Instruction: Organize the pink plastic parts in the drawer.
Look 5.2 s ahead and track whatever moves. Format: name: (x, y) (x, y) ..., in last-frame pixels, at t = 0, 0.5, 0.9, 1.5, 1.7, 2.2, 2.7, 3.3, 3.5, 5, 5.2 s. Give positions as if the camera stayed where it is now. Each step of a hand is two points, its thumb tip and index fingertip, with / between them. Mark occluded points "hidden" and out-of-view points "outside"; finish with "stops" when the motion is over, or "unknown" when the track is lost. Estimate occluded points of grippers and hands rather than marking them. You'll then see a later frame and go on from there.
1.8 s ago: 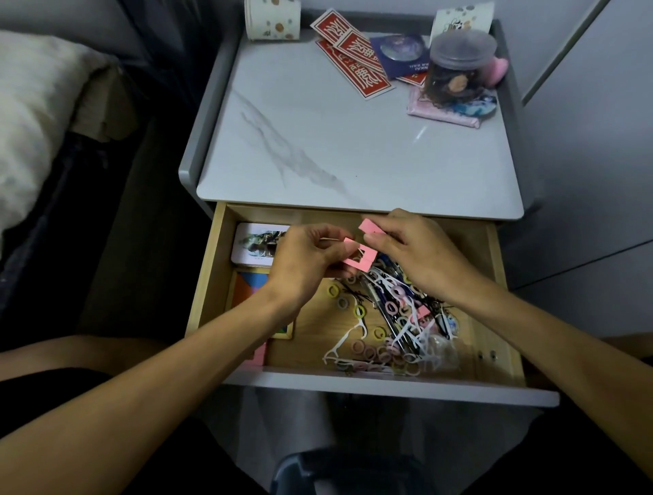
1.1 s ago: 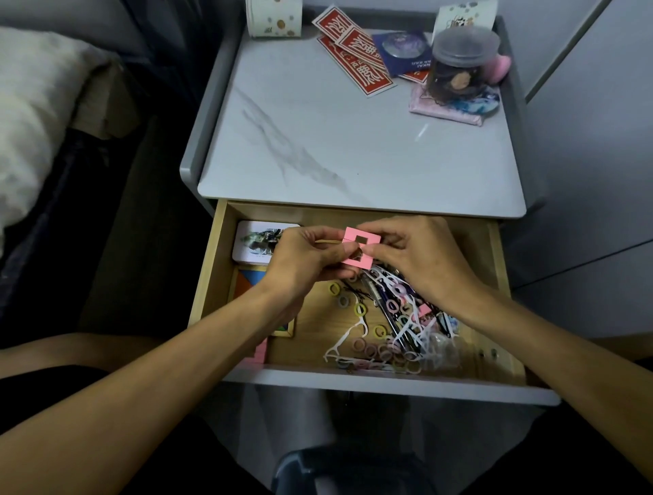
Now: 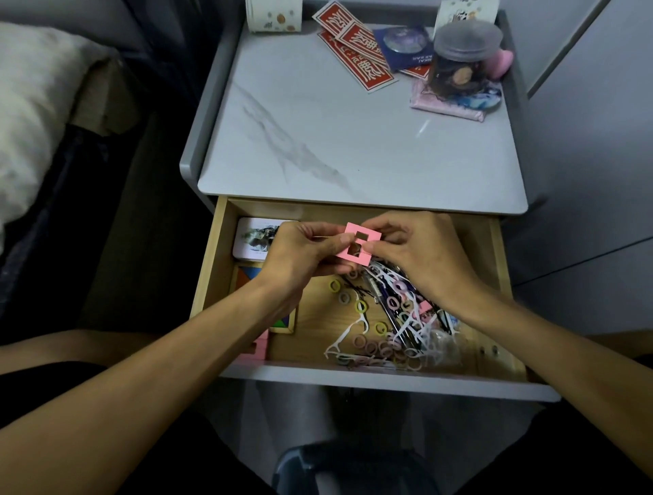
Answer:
pink plastic frame block: (358, 244) (356, 243) (350, 243) (300, 243) (279, 248) (290, 333) (282, 343) (278, 346) stops
pink notched plastic piece: (424, 306) (424, 306) (424, 306) (424, 306) (424, 306) (424, 306) (424, 306) (424, 306) (424, 306) (428, 299) (425, 255)
pile of mini hangers, rings and trinkets: (400, 313) (400, 313) (400, 313) (400, 313) (400, 313) (400, 313) (400, 313) (400, 313) (400, 313) (401, 306) (405, 301)
left hand: (349, 240)/(356, 236) (349, 238)/(354, 236) (342, 239)/(349, 233) (295, 235)/(304, 236) (274, 240)/(282, 247) (219, 216)/(202, 215) (234, 240)/(214, 224) (234, 243)/(215, 224) (235, 243)/(213, 226) (358, 291)/(366, 248) (368, 298)/(380, 262)
right hand: (365, 246)/(359, 227) (362, 251)/(354, 224) (357, 248)/(352, 223) (312, 270)/(310, 224) (291, 271)/(289, 232) (294, 344)/(280, 320) (300, 327)/(275, 325) (293, 326)/(264, 324) (290, 326)/(260, 328) (429, 308)/(427, 298) (419, 261)/(408, 236)

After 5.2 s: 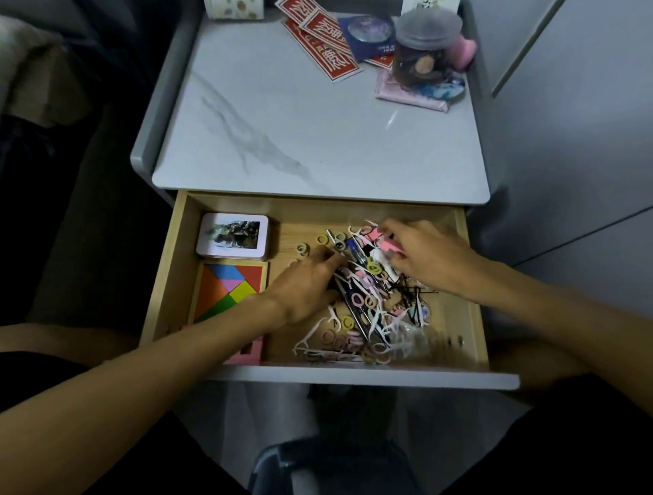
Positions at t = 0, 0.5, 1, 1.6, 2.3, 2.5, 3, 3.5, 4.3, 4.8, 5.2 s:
pink notched plastic piece: (392, 247) (392, 261) (391, 275) (360, 273) (350, 264) (358, 251) (366, 258) (371, 255) (345, 233) (341, 239) (338, 237)
pink notched plastic piece: (373, 235) (379, 233) (386, 240) (326, 240) (310, 247) (317, 248) (321, 247) stops
pile of mini hangers, rings and trinkets: (371, 294) (370, 299) (369, 306) (361, 310) stops
left hand: (336, 292)/(349, 255) (366, 236)/(374, 229) (384, 239)/(376, 231) (323, 259)/(329, 253) (314, 262)/(319, 257) (322, 263)/(326, 258) (326, 264)/(334, 242) (325, 263)/(333, 241) (323, 243)/(327, 240) (320, 242)/(327, 241) (317, 235)/(324, 241)
right hand: (385, 253)/(374, 228) (398, 269)/(380, 250) (387, 274)/(386, 285) (363, 280)/(347, 263) (346, 263)/(351, 263) (357, 248)/(358, 245) (358, 261)/(346, 261) (363, 266)/(347, 253) (336, 230)/(335, 223) (330, 232)/(323, 233) (325, 235)/(328, 229)

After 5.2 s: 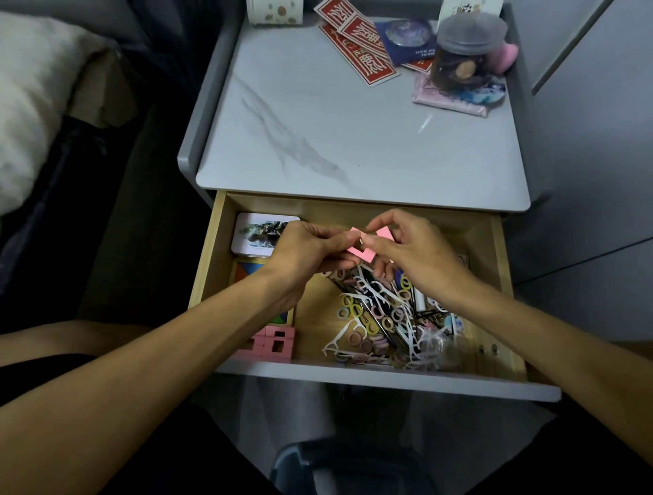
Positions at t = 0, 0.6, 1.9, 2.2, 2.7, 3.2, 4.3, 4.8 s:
pink notched plastic piece: (377, 241) (375, 238) (363, 231) (361, 232) (340, 226) (272, 235) (230, 330) (226, 329)
pink notched plastic piece: (358, 246) (356, 246) (359, 251) (358, 252) (334, 246) (266, 258) (226, 345) (222, 343)
left hand: (355, 237)/(361, 244) (351, 238)/(353, 231) (357, 244)/(362, 237) (356, 242)/(361, 237) (331, 235)/(338, 229) (269, 244)/(274, 244) (215, 244)/(202, 252) (230, 252)/(208, 253)
right hand: (362, 238)/(366, 232) (361, 244)/(358, 236) (366, 228)/(363, 226) (362, 230)/(360, 227) (341, 263)/(338, 213) (281, 264)/(276, 218) (255, 339)/(230, 309) (250, 328)/(222, 312)

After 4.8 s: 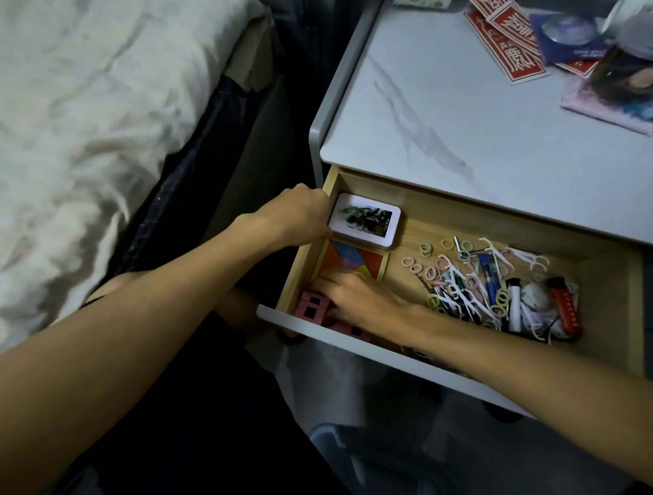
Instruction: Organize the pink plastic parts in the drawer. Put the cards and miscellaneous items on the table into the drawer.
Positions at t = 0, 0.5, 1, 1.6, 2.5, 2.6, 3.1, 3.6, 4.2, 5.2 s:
blue card with round badge: (568, 37) (568, 37) (568, 37) (568, 37) (568, 37) (568, 37) (568, 37) (568, 37) (568, 37) (544, 44)
pile of mini hangers, rings and trinkets: (485, 292) (485, 292) (485, 292) (487, 326) (497, 318) (496, 324) (489, 324) (491, 329) (487, 328) (484, 304)
left hand: (334, 229)/(317, 226) (321, 224)/(315, 229) (333, 229)/(321, 226) (346, 210)/(332, 195) (359, 213)/(338, 198) (360, 213)/(339, 198) (359, 216)/(339, 199) (361, 215)/(340, 199) (362, 203)/(345, 192) (534, 51)/(524, 15)
right hand: (332, 306)/(310, 285) (332, 305)/(310, 293) (327, 311)/(315, 288) (401, 267)/(400, 253) (432, 334)/(434, 329) (420, 300)/(420, 292) (455, 278)/(462, 282) (428, 317)/(428, 311) (438, 297)/(439, 293) (546, 69)/(537, 17)

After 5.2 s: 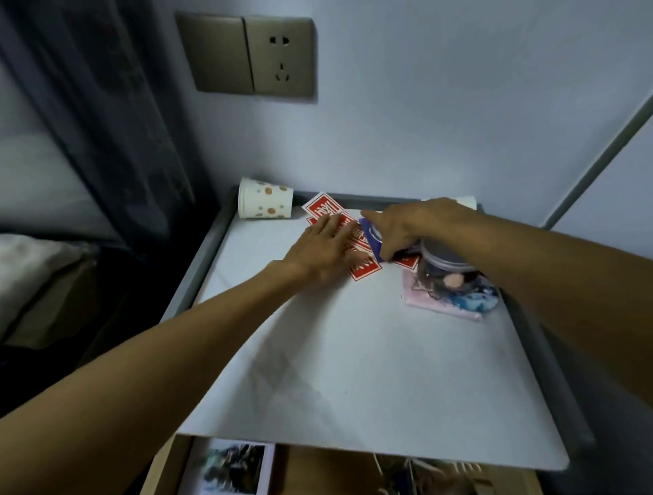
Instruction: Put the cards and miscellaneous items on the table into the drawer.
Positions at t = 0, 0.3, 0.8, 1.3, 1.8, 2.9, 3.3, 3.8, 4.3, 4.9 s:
red paper cards with white characters: (345, 235) (347, 246) (346, 270) (355, 271) (300, 311) (275, 361) (259, 366) (238, 360) (153, 309) (184, 331)
blue card with round badge: (375, 239) (394, 251) (388, 219) (365, 218) (349, 238) stops
clear plastic jar with lid: (449, 269) (454, 266) (470, 294) (473, 311) (479, 334) (479, 383) stops
left hand: (365, 252)/(352, 220) (358, 261)/(356, 230) (335, 293)/(327, 266) (362, 283)/(360, 244) (323, 323)/(308, 277) (255, 391)/(241, 331) (225, 388)/(220, 314) (243, 368)/(231, 341) (159, 310)/(159, 314) (198, 350)/(199, 324)
right hand: (382, 261)/(365, 217) (386, 259)/(370, 225) (371, 188)/(378, 185) (385, 203)/(386, 203) (417, 330)/(427, 261) (318, 382)/(322, 310) (285, 397)/(279, 316) (250, 343)/(243, 328) (252, 392)/(301, 316) (280, 351)/(289, 331)

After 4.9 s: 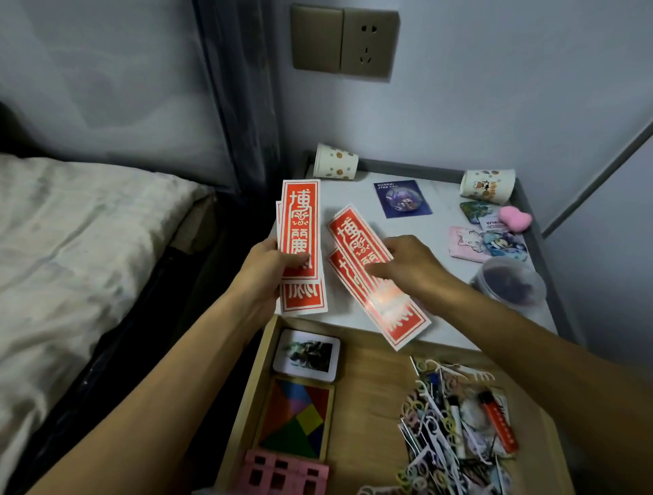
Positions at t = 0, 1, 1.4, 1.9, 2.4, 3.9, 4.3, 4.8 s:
red paper cards with white characters: (301, 243) (385, 289) (386, 296) (346, 284) (352, 298) (374, 359) (373, 437) (351, 402)
left hand: (309, 257)/(304, 243) (367, 286)/(373, 282) (385, 293)/(384, 276) (351, 255)/(315, 216) (350, 252)/(338, 236) (371, 357)/(373, 357) (307, 355)/(276, 374) (298, 359)/(283, 367)
right hand: (363, 265)/(365, 256) (435, 286)/(421, 287) (392, 318)/(388, 298) (360, 367)/(361, 316) (360, 372)/(364, 314) (395, 352)/(390, 353) (389, 432)/(385, 435) (363, 400)/(368, 400)

